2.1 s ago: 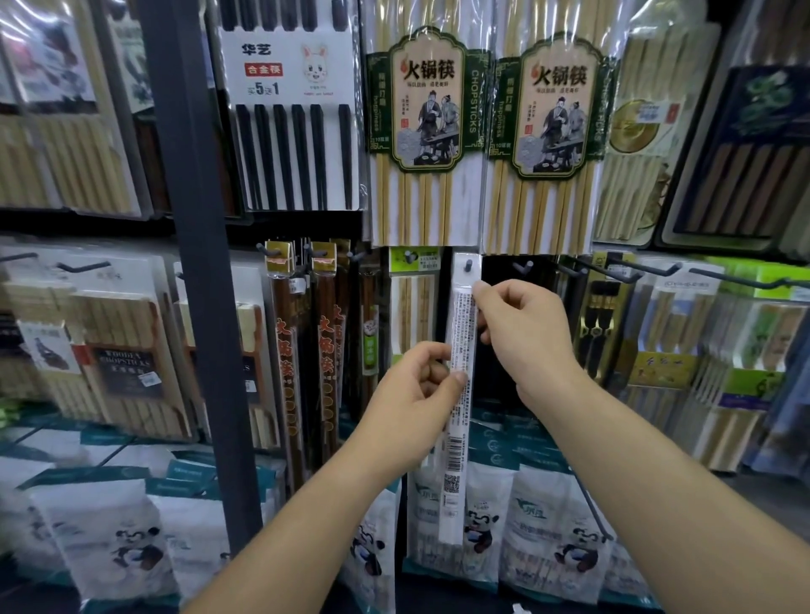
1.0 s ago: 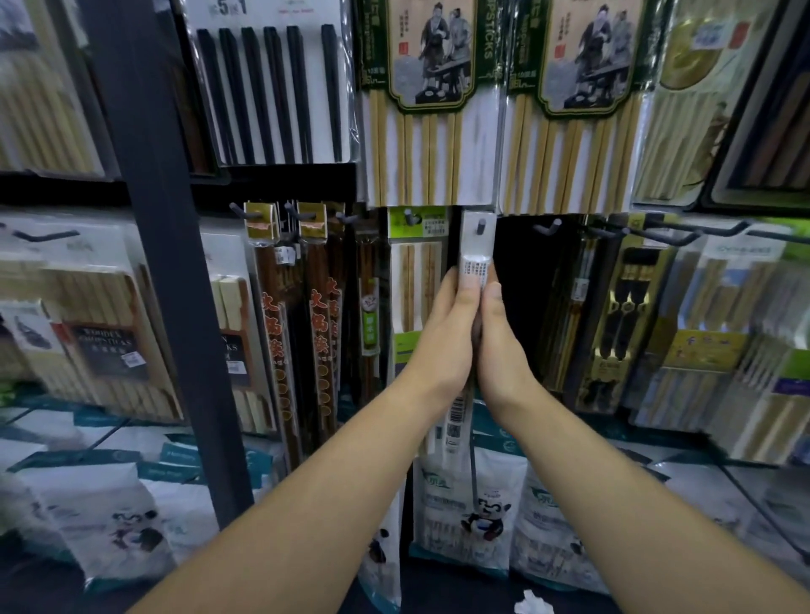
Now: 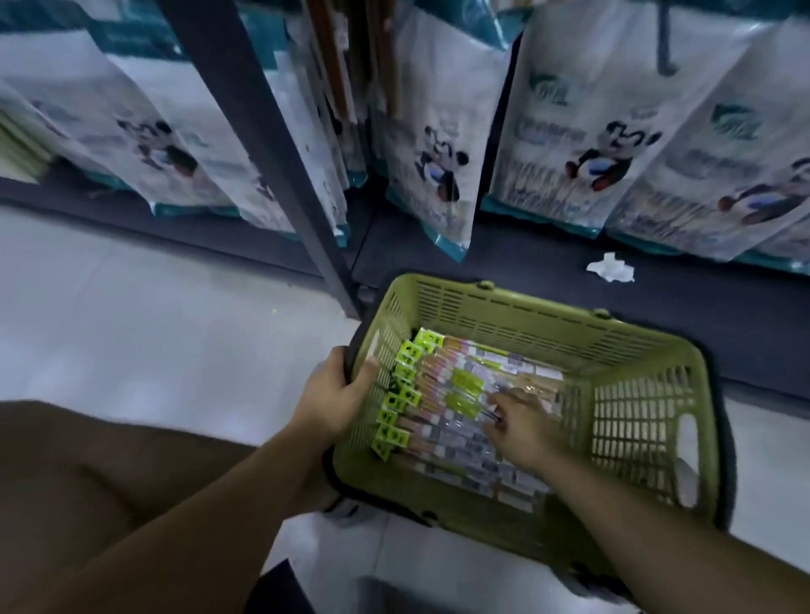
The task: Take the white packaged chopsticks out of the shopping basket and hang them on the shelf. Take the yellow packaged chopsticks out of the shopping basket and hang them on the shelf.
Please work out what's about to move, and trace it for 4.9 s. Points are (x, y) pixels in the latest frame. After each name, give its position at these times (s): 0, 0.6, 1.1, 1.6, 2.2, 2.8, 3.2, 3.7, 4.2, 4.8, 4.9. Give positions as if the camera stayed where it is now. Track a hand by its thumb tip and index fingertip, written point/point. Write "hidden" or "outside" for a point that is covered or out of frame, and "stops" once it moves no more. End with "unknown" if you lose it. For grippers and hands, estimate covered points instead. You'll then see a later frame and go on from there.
bunch of yellow-tagged chopstick packs: (468, 386) (471, 388) (437, 339) (344, 360) (357, 357) (368, 361) (401, 379) (364, 374) (363, 365) (416, 358) (444, 354)
left hand: (373, 355)/(361, 366) (371, 349)/(362, 375) (417, 354)/(399, 344) (361, 321)/(357, 339) (381, 324)/(372, 336) (402, 329)/(385, 345) (407, 311)/(432, 323) (392, 323)/(380, 338) (396, 335)/(378, 345) (443, 319)/(445, 319) (462, 305)/(468, 301)
right hand: (478, 422)/(488, 396) (480, 406)/(485, 384) (436, 372)/(434, 367) (453, 403)/(464, 384) (458, 409)/(465, 389) (459, 373)/(481, 382) (386, 360)/(406, 330) (472, 403)/(479, 388) (468, 425)/(475, 410) (451, 334)/(469, 317) (466, 326)/(480, 319)

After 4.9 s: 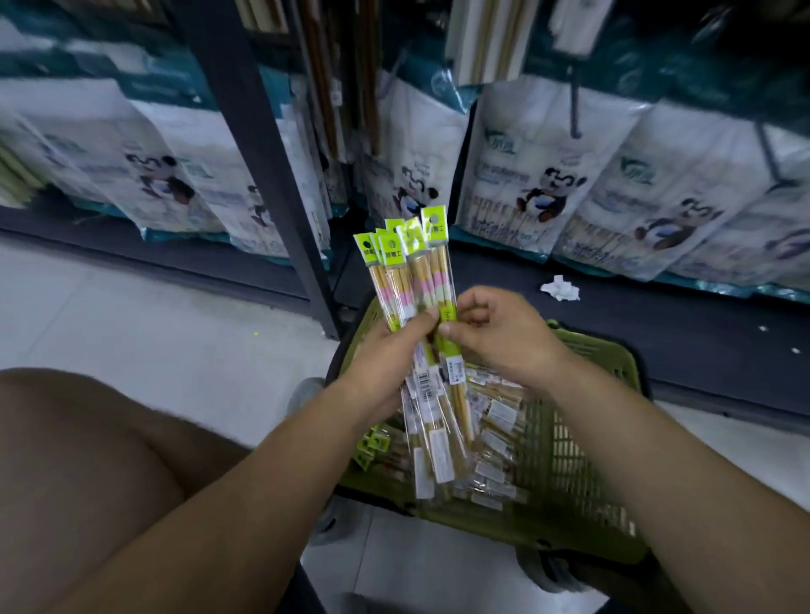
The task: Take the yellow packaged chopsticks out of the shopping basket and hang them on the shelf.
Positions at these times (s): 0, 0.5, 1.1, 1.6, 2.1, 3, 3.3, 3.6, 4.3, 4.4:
bunch of yellow-tagged chopstick packs: (420, 354) (493, 271) outside outside outside outside outside outside outside outside
yellow-tagged chopstick pack: hidden (537, 261) outside outside outside outside outside hidden hidden hidden
left hand: (435, 313)/(439, 311) (549, 222)/(535, 202) unknown
right hand: (438, 330)/(449, 323) (588, 143)/(590, 140) unknown

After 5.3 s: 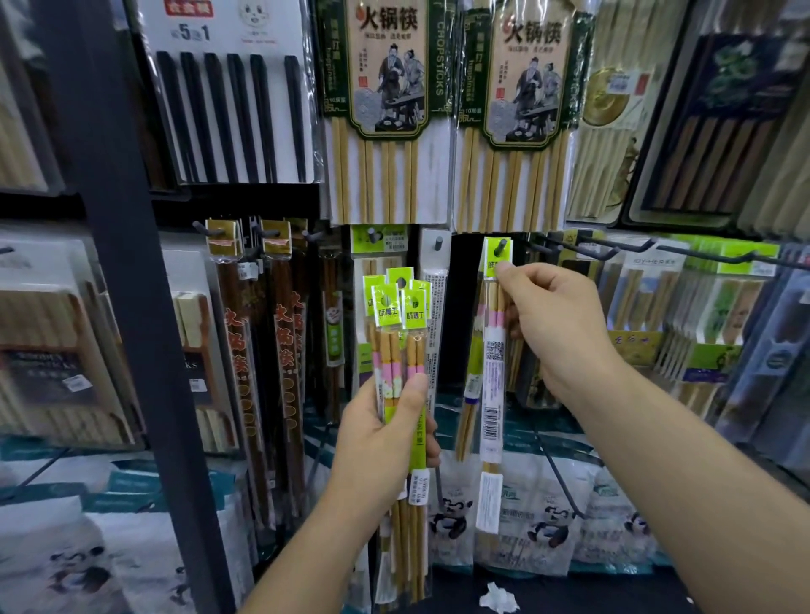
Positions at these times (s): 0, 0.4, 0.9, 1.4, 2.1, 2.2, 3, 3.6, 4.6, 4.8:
yellow-tagged chopstick pack: (494, 386) (489, 365) hidden hidden hidden hidden hidden hidden hidden hidden
yellow-tagged chopstick pack: hidden (426, 435) (463, 397) (490, 384) (489, 299) (489, 299) hidden hidden hidden hidden
yellow-tagged chopstick pack: hidden hidden hidden hidden (429, 427) (429, 427) (487, 374) (484, 362) (474, 361) (474, 361)
left hand: (424, 376)/(431, 390) (440, 385)/(438, 391) (423, 376)/(430, 399) (428, 384)/(434, 408) (440, 387)/(442, 378) (437, 386)/(441, 375) (419, 378)/(423, 400) (421, 379)/(433, 386) (420, 379)/(420, 405) (420, 378)/(419, 399)
right hand: (502, 263)/(489, 291) (481, 308)/(485, 317) (494, 285)/(485, 296) (509, 267)/(500, 277) (435, 339)/(441, 344) (438, 341)/(444, 344) (500, 275)/(499, 283) (495, 291)/(494, 308) (497, 274)/(484, 294) (497, 276)/(483, 298)

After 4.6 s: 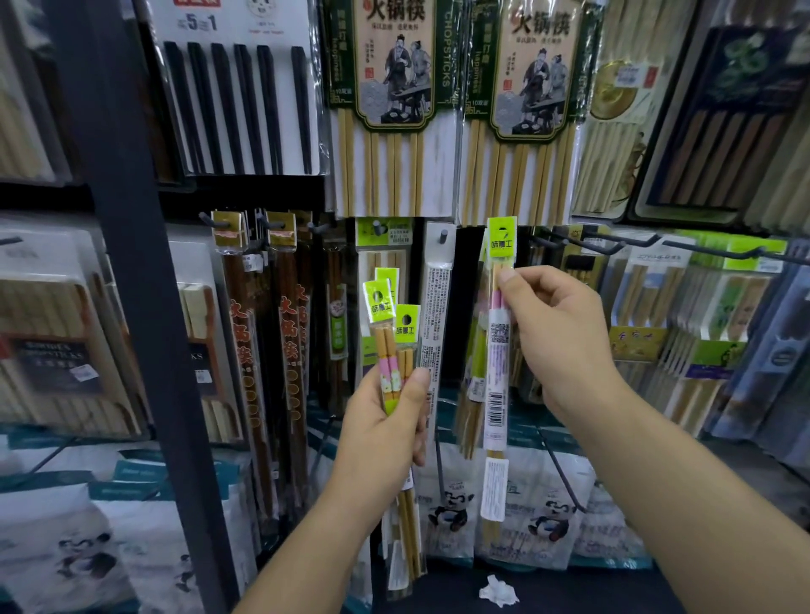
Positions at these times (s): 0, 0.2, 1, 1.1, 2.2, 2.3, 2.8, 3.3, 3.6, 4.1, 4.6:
bunch of yellow-tagged chopstick packs: (396, 428) (399, 427) (404, 425) (402, 425) (419, 401) (420, 400) (417, 404) (419, 391) hidden hidden hidden
yellow-tagged chopstick pack: (497, 380) (496, 386) (493, 387) (492, 380) (480, 368) (480, 368) hidden hidden hidden hidden hidden
yellow-tagged chopstick pack: hidden hidden hidden hidden (501, 381) (500, 383) (491, 381) (495, 290) hidden hidden hidden
yellow-tagged chopstick pack: hidden hidden hidden hidden hidden hidden hidden (436, 404) (485, 364) (499, 383) (487, 353)
left hand: (424, 371)/(424, 396) (423, 370)/(422, 391) (427, 373)/(435, 380) (419, 363)/(428, 384) (426, 377)/(437, 378) (426, 378)/(439, 380) (426, 378)/(435, 378) (435, 378)/(448, 379) (416, 378)/(436, 373) (423, 375)/(441, 373) (431, 375)/(440, 365)
right hand: (502, 267)/(489, 287) (502, 269)/(487, 292) (502, 277)/(489, 299) (500, 285)/(493, 305) (505, 257)/(495, 277) (503, 261)/(494, 281) (502, 274)/(497, 294) (447, 318)/(445, 337) (503, 267)/(491, 295) (504, 273)/(490, 301) (506, 286)/(507, 301)

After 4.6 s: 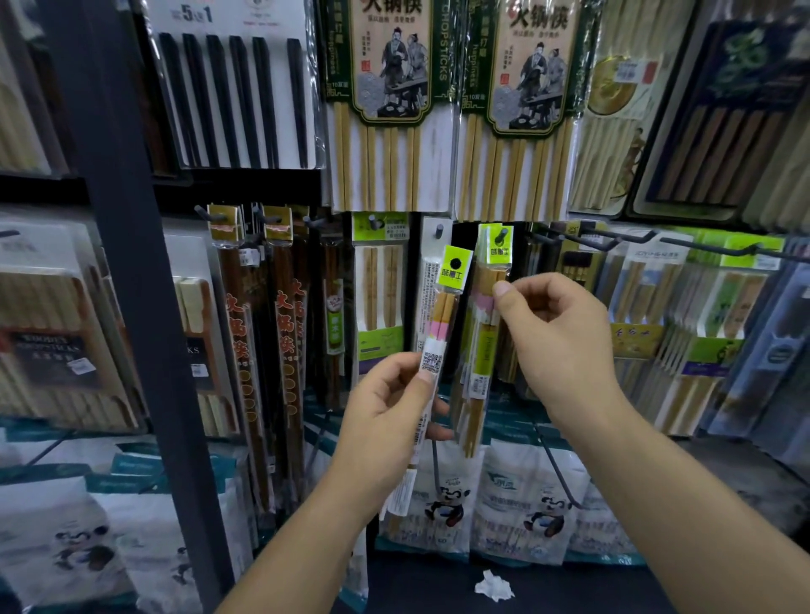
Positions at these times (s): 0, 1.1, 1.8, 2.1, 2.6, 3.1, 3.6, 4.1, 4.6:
yellow-tagged chopstick pack: (424, 386) (482, 333) (474, 326) (475, 328) (474, 314) hidden hidden hidden hidden
left hand: (426, 369)/(435, 360) (498, 325)/(478, 300) (479, 259)/(463, 263) (483, 290)/(459, 281) (479, 484)/(457, 465) outside outside outside outside
right hand: (501, 281)/(502, 296) (502, 300)/(501, 279) (479, 302)/(481, 270) (482, 328)/(485, 291) (503, 503)/(494, 478) outside outside outside outside

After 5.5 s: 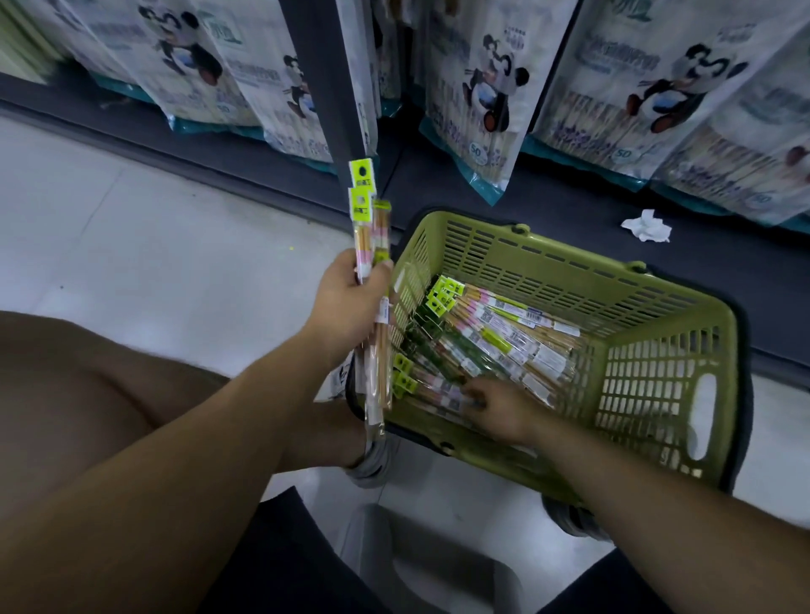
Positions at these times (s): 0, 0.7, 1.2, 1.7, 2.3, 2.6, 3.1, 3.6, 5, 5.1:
bunch of yellow-tagged chopstick packs: (373, 304) (382, 312) (421, 322) (373, 317) (375, 304) (376, 301) (375, 307) (396, 309) (379, 303) (379, 301)
left hand: (383, 261)/(383, 270) (399, 273)/(397, 274) (419, 257)/(424, 272) (402, 262)/(391, 272) (413, 283)/(396, 277) (412, 280)/(398, 276) (412, 280)/(396, 277) (432, 270)/(417, 271) (402, 282)/(400, 277) (402, 281)/(400, 277)
right hand: (459, 407)/(456, 398) (458, 410)/(458, 409) (420, 294)/(442, 289) (447, 331)/(445, 331) (465, 421)/(467, 407) (465, 423)/(471, 414) (470, 391)/(483, 401) (447, 317)/(445, 333) (465, 415)/(473, 417) (467, 419)/(473, 418)

